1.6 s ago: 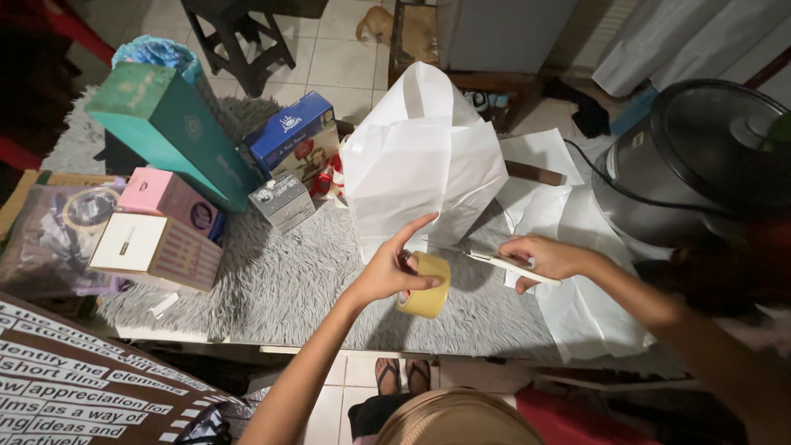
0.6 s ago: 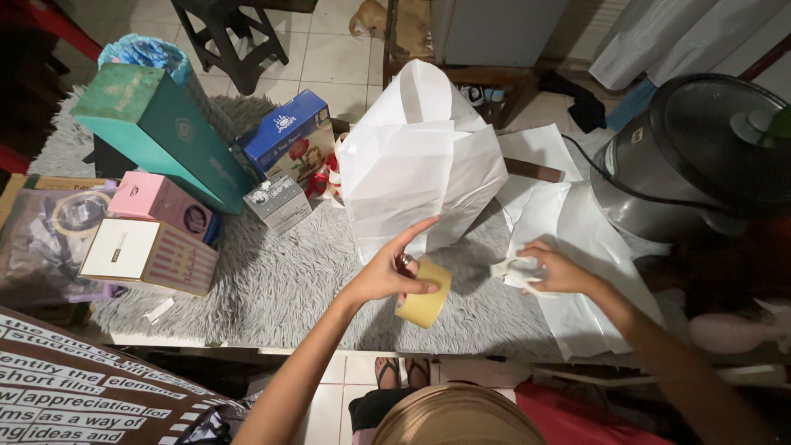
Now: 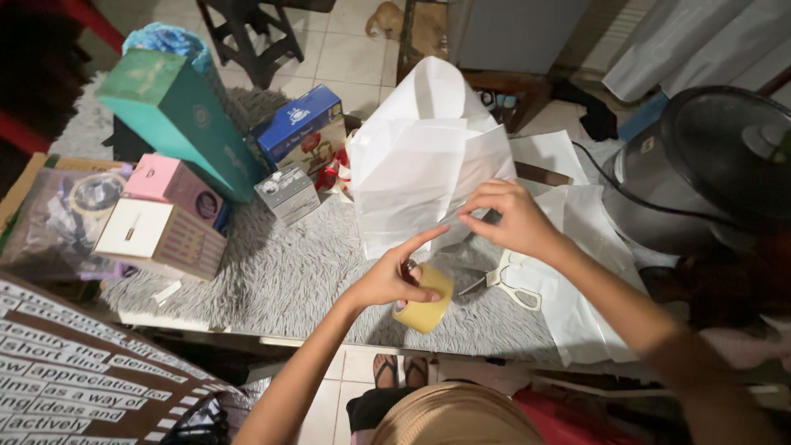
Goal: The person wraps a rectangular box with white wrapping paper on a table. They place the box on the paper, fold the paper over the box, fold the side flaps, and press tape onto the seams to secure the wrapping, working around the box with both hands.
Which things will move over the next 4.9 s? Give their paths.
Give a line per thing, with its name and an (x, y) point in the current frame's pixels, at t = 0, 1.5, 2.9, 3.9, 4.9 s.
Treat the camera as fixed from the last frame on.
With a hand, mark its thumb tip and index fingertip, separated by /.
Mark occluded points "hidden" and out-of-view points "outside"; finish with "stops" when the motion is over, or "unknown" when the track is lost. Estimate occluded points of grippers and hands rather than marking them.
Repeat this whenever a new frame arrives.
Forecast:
roll of clear tape: (424, 299) (355, 286) stops
left hand: (434, 300)/(447, 228) (405, 180)/(386, 158) (417, 171)/(419, 149) (412, 168)/(405, 158) (452, 147)/(446, 146)
right hand: (463, 221)/(463, 214) (526, 187)/(529, 184) (500, 152)/(599, 99) (486, 158)/(545, 83) (487, 165)/(523, 72)

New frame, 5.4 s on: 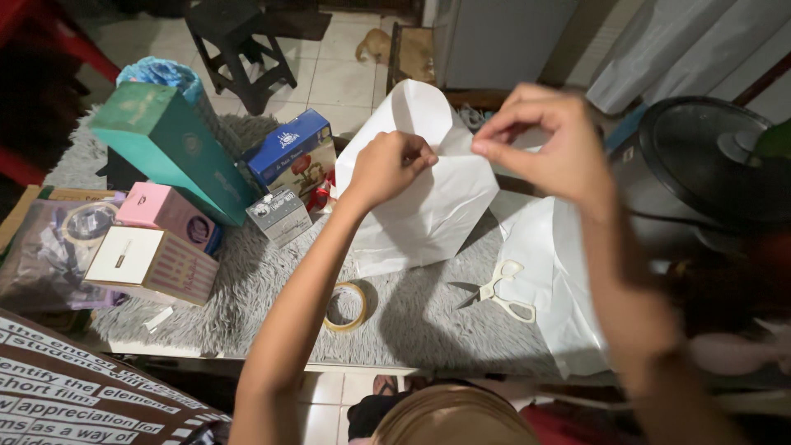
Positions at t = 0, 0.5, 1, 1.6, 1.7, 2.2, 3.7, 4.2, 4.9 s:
left hand: (433, 161)/(430, 160) (429, 158)/(423, 160) (429, 161)/(427, 162) (425, 155)/(424, 164) (426, 172)/(422, 172) (422, 182)/(433, 166) (382, 167)/(373, 170) (383, 164)/(372, 168) (374, 167)/(360, 166)
right hand: (482, 152)/(483, 137) (440, 170)/(444, 164) (433, 167)/(443, 163) (432, 168)/(444, 161) (431, 167)/(444, 159) (431, 170)/(489, 145) (461, 167)/(464, 165) (456, 163)/(467, 157) (449, 163)/(475, 164)

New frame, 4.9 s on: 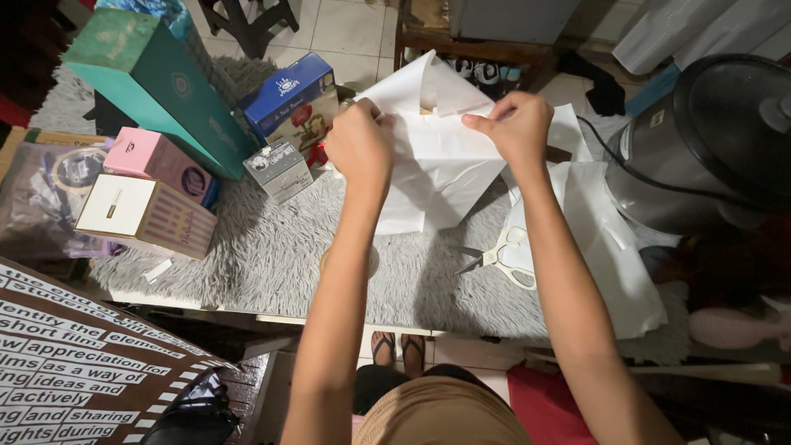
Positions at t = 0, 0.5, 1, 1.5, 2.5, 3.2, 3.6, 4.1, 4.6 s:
left hand: (387, 118)/(373, 116) (389, 109)/(373, 98) (396, 121)/(386, 109) (396, 122)/(398, 111) (421, 82)/(421, 79) (422, 61)/(424, 62) (418, 69)/(424, 54) (406, 69)/(419, 67) (402, 69)/(418, 67)
right hand: (469, 119)/(498, 121) (475, 116)/(492, 115) (452, 140)/(448, 123) (470, 124)/(481, 90) (470, 83)/(474, 76) (455, 63)/(457, 62) (465, 73)/(465, 60) (474, 69)/(469, 64) (465, 76)/(464, 69)

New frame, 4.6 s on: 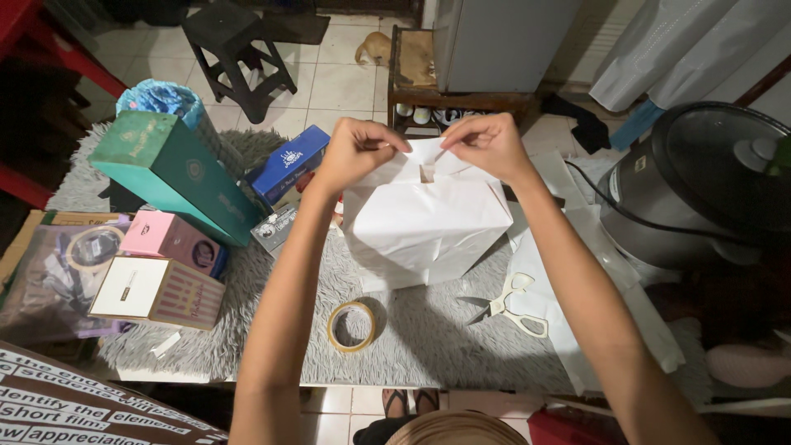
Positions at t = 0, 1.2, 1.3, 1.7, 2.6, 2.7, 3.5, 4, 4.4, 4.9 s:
box wrapped in white paper: (428, 218) (425, 240) (424, 242) (428, 234) (427, 215) (428, 215) (427, 214) (429, 217) stops
left hand: (390, 150)/(405, 149) (408, 186)/(406, 181) (402, 186)/(402, 184) (402, 184)/(397, 171) (399, 156)/(407, 144) (399, 155)/(407, 143) (387, 156)/(399, 154) (412, 156)/(404, 139) (415, 181)/(414, 169) (412, 180)/(407, 172)
right hand: (449, 150)/(448, 145) (445, 188)/(444, 181) (441, 198)/(445, 180) (445, 179)/(451, 169) (449, 154)/(441, 142) (452, 152)/(442, 138) (454, 147)/(447, 146) (437, 157)/(441, 138) (454, 172)/(450, 169) (445, 173)/(451, 167)

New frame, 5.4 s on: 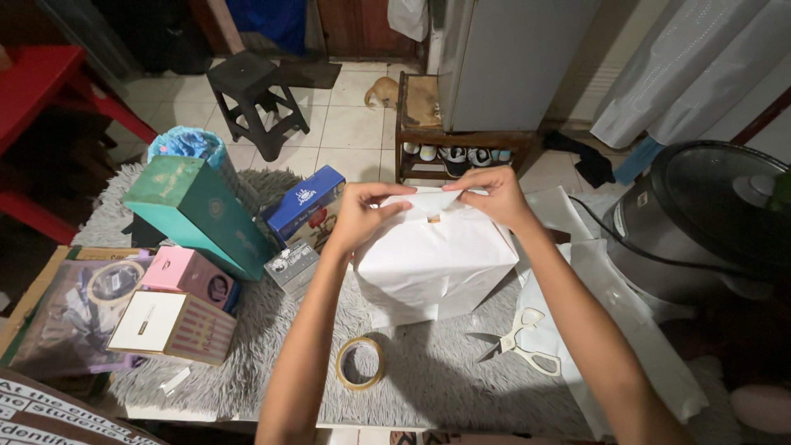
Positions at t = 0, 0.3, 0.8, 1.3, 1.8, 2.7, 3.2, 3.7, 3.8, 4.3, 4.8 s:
left hand: (407, 208)/(412, 193) (397, 206)/(410, 194) (394, 199)/(405, 197) (412, 201)/(403, 192) (413, 218)/(412, 207) (412, 245)/(421, 228) (413, 247)/(420, 232) (414, 243)/(421, 232) (414, 242)/(421, 232) (414, 242)/(417, 234) (402, 251)/(411, 233)
right hand: (461, 200)/(449, 187) (461, 201)/(452, 192) (460, 199)/(450, 198) (449, 197)/(448, 185) (446, 207)/(442, 208) (447, 233)/(440, 234) (458, 234)/(456, 231) (472, 226)/(470, 221) (467, 229)/(465, 220) (457, 232)/(451, 226) (462, 234)/(455, 228)

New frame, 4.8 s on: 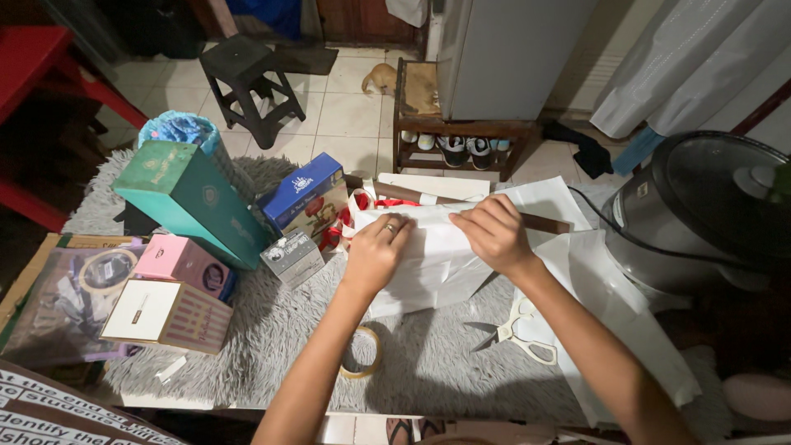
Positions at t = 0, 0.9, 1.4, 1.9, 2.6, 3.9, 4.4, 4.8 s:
left hand: (400, 240)/(409, 222) (397, 242)/(396, 234) (397, 243)/(398, 238) (411, 255)/(400, 250) (419, 261)/(417, 243) (391, 240)/(390, 233) (433, 238)/(440, 223) (398, 229)/(405, 198)
right hand: (461, 222)/(453, 216) (461, 232)/(458, 231) (460, 228)/(460, 229) (457, 235)/(459, 239) (406, 276)/(416, 220) (463, 220)/(463, 220) (480, 221)/(478, 217) (471, 201)/(470, 194)

